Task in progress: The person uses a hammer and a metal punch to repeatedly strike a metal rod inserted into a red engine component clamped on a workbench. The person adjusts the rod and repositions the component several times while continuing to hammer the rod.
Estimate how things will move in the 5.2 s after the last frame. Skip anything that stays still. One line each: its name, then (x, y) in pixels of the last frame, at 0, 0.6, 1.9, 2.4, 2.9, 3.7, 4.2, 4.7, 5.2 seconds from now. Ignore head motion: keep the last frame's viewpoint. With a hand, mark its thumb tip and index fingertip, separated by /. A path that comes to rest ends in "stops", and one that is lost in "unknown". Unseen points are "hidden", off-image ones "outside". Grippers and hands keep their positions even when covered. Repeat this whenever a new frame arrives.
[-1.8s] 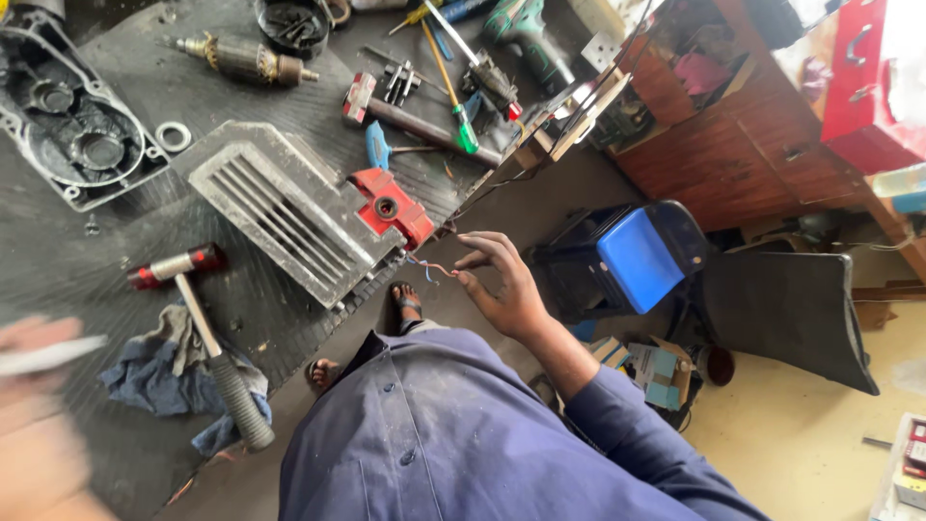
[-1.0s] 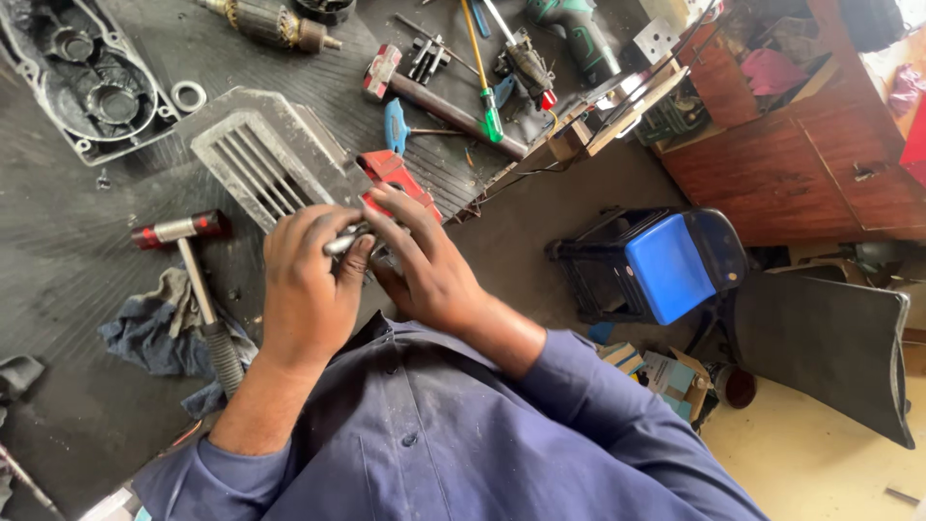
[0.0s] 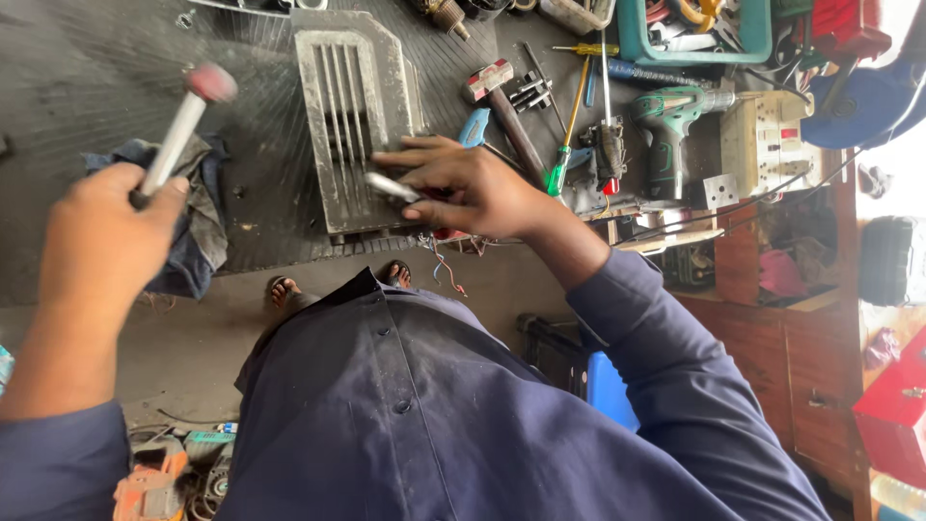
red-tipped mallet with steel shaft: (169, 152) (229, 272) hidden hidden hidden (236, 283) (188, 302) (168, 312) (216, 291)
metal punch rod: (401, 191) (384, 209) (388, 220) (423, 202) (417, 192) (402, 209) (379, 213) (381, 213) (392, 217)
left hand: (189, 173)/(159, 183) (255, 317)/(268, 314) (249, 305)/(286, 307) unknown
right hand: (408, 222)/(393, 195) (407, 233)/(388, 204) (418, 236)/(393, 205) (413, 245)/(392, 192) (427, 231)/(411, 181) (407, 226)/(377, 206) (383, 227)/(370, 210) (391, 227)/(374, 209) (403, 225)/(386, 213)

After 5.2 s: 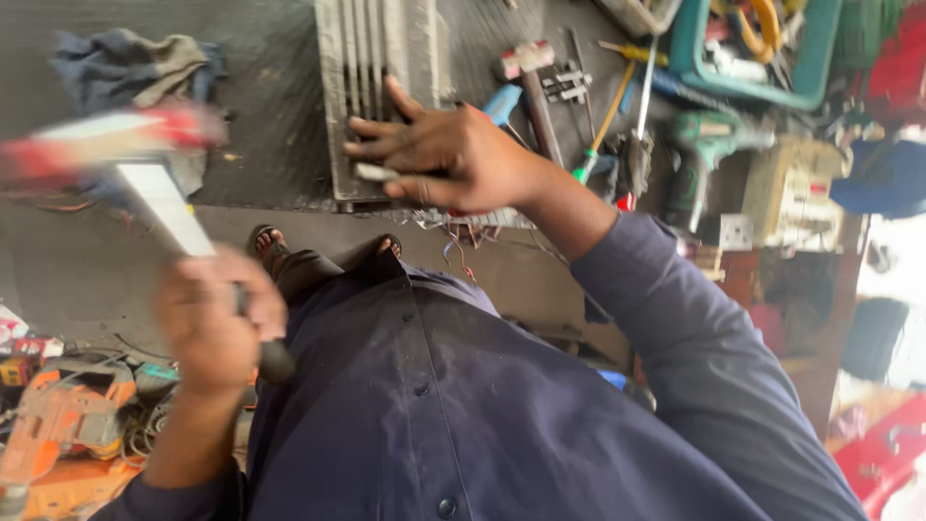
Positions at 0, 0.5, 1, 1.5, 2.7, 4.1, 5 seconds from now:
red-tipped mallet with steel shaft: (169, 214) (237, 231) (157, 250) (268, 244) (122, 116) (243, 297) (275, 289)
metal punch rod: (388, 175) (388, 189) (390, 193) (402, 199) (284, 213) hidden (339, 233)
grey vented motor housing with red bracket: (385, 94) (391, 99) (389, 97) (398, 101) (376, 59) (382, 135) (387, 130)
left hand: (201, 267)/(250, 287) (239, 276)/(267, 295) (205, 295)/(252, 307) (276, 275)/(292, 304) (126, 164)/(153, 203) (250, 331)/(272, 326) (281, 322)/(300, 323)
right hand: (398, 187)/(382, 169) (388, 207)/(374, 191) (394, 212)/(372, 191) (407, 211)/(387, 195) (290, 212)/(270, 158) (340, 237)/(346, 222) (356, 229)/(362, 218)

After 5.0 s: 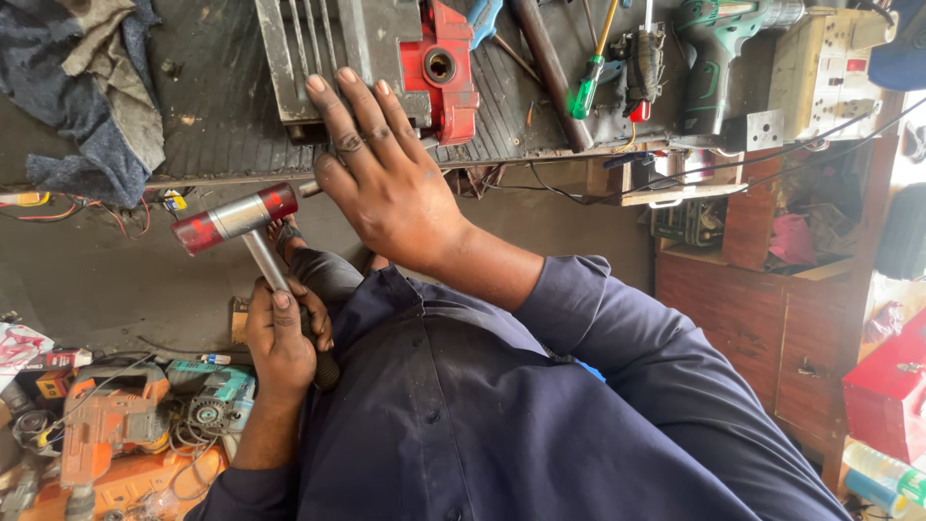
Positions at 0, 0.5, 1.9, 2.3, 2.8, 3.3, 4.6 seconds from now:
red-tipped mallet with steel shaft: (266, 260) (263, 271) (11, 330) (96, 314) (215, 286) (200, 267) (83, 200)
metal punch rod: (321, 185) (327, 181) (323, 180) (333, 176) (341, 173) (363, 177) (426, 169)
grey vented motor housing with red bracket: (354, 55) (355, 51) (356, 53) (365, 62) (367, 65) (383, 69) outside
left hand: (280, 294)/(302, 293) (278, 305)/(299, 304) (64, 340)/(139, 320) (147, 337)/(207, 319) (244, 302)/(284, 293) (238, 294)/(271, 302) (100, 243)/(135, 264)
right hand: (339, 178)/(344, 164) (341, 183)/(356, 173) (345, 169)/(345, 162) (356, 164)/(361, 161) (363, 158)/(368, 158) (378, 156)/(376, 151) (408, 195)/(384, 170)

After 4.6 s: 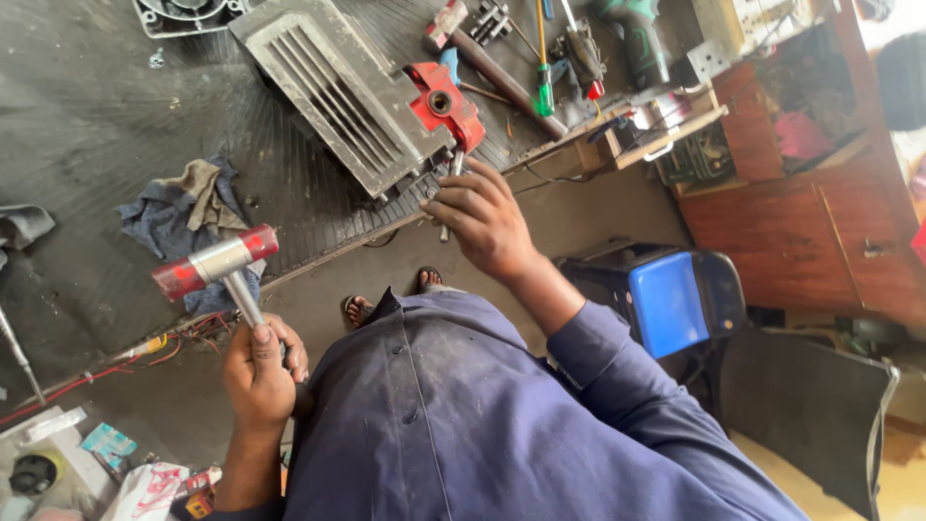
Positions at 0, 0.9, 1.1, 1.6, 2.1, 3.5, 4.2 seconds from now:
red-tipped mallet with steel shaft: (243, 301) (241, 280) (257, 241) (274, 207) (194, 206) (351, 24) (338, 13)
metal punch rod: (451, 195) (501, 51) (455, 34) (431, 43) (457, 47) (430, 48) (427, 49)
left hand: (262, 325)/(283, 335) (260, 299)/(282, 309) (282, 265)/(300, 275) (301, 228)/(315, 241) (220, 233)/(241, 248) (340, 66)/(314, 51) (380, 35)/(345, 20)
right hand: (445, 219)/(424, 207) (508, 50)/(501, 31) (467, 19)/(454, 3) (424, 71)/(406, 18) (464, 64)/(465, 42) (418, 61)/(419, 25) (418, 56)/(412, 35)

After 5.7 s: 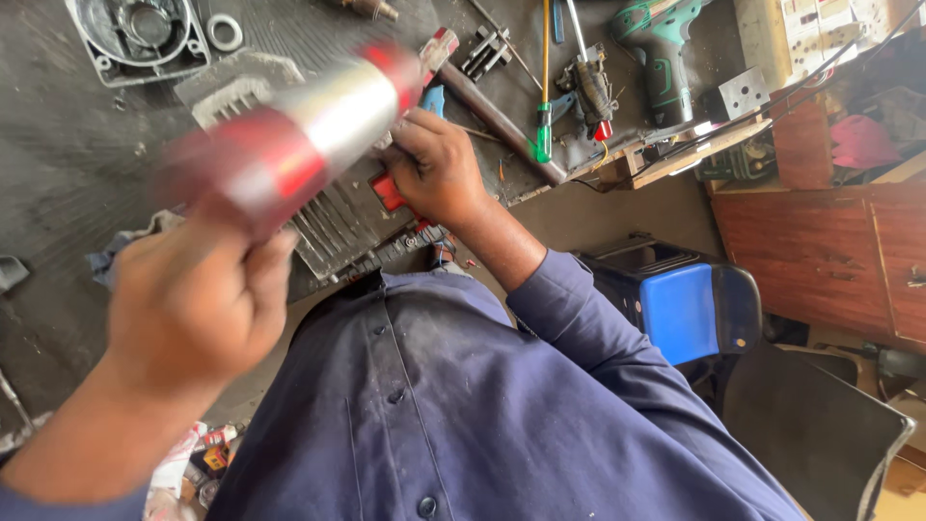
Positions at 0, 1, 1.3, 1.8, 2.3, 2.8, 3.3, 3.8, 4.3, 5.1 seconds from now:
red-tipped mallet with steel shaft: (260, 203) (160, 254) (138, 265) (158, 277) (218, 270) (210, 289) (196, 310) (208, 299) (229, 334) (250, 403)
metal punch rod: (383, 145) (473, 111) (421, 133) (375, 216) (428, 236) (471, 175) (280, 266) (324, 238) (318, 244) (318, 250)
grey vented motor housing with red bracket: (318, 210) (318, 210) (318, 210) (318, 210) (318, 210) (318, 210) (318, 210) (318, 210) (318, 210) (305, 165)
left hand: (293, 222)/(272, 212) (222, 252)/(241, 260) (166, 304)/(196, 309) (180, 316)/(212, 322) (231, 304)/(256, 314) (226, 328)/(251, 339) (219, 342)/(245, 347) (233, 333)/(259, 336) (256, 357)/(282, 353) (284, 402)/(325, 386)
right hand: (389, 152)/(372, 134) (421, 127)/(420, 102) (469, 179)/(434, 128) (380, 188)/(376, 175) (468, 190)/(441, 208) (465, 165)/(464, 125) (300, 265)/(251, 252) (315, 270)/(272, 247) (311, 258)/(292, 238) (320, 257)/(308, 245)

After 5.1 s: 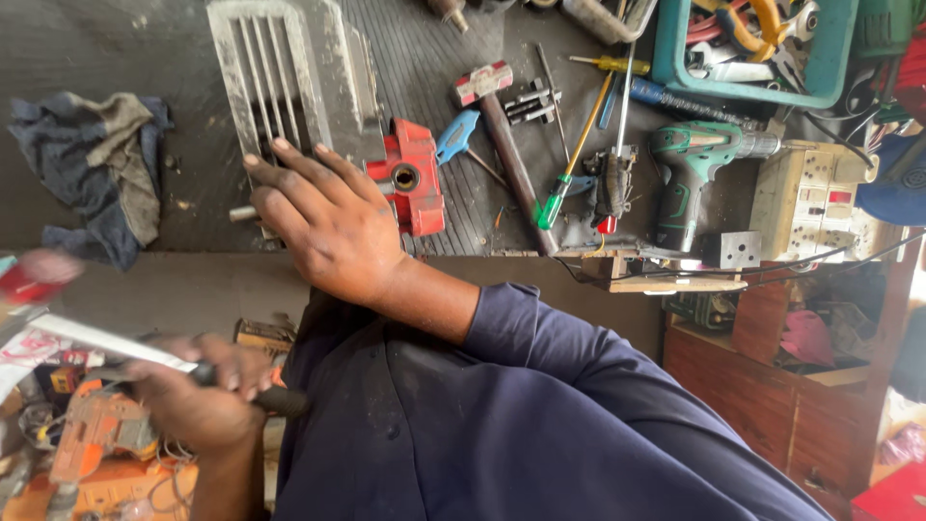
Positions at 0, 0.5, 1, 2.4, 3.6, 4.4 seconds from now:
red-tipped mallet with steel shaft: (109, 343) (119, 329) (173, 294) (166, 278) (89, 289) (77, 280)
metal punch rod: (275, 208) (272, 208) (274, 207) (269, 191) (253, 178) (261, 178)
grey vented motor housing with red bracket: (304, 116) (308, 113) (313, 119) (318, 104) (301, 98) (300, 95)
left hand: (151, 358)/(211, 358) (151, 356)/(214, 348) (194, 340)/(244, 351) (182, 310)/(229, 321) (77, 340)/(142, 312) (108, 335)/(184, 333)
right hand: (273, 217)/(266, 198) (271, 211)/(265, 190) (276, 208)/(268, 183) (284, 207)/(249, 170) (267, 183)/(249, 158) (266, 181)/(250, 156)

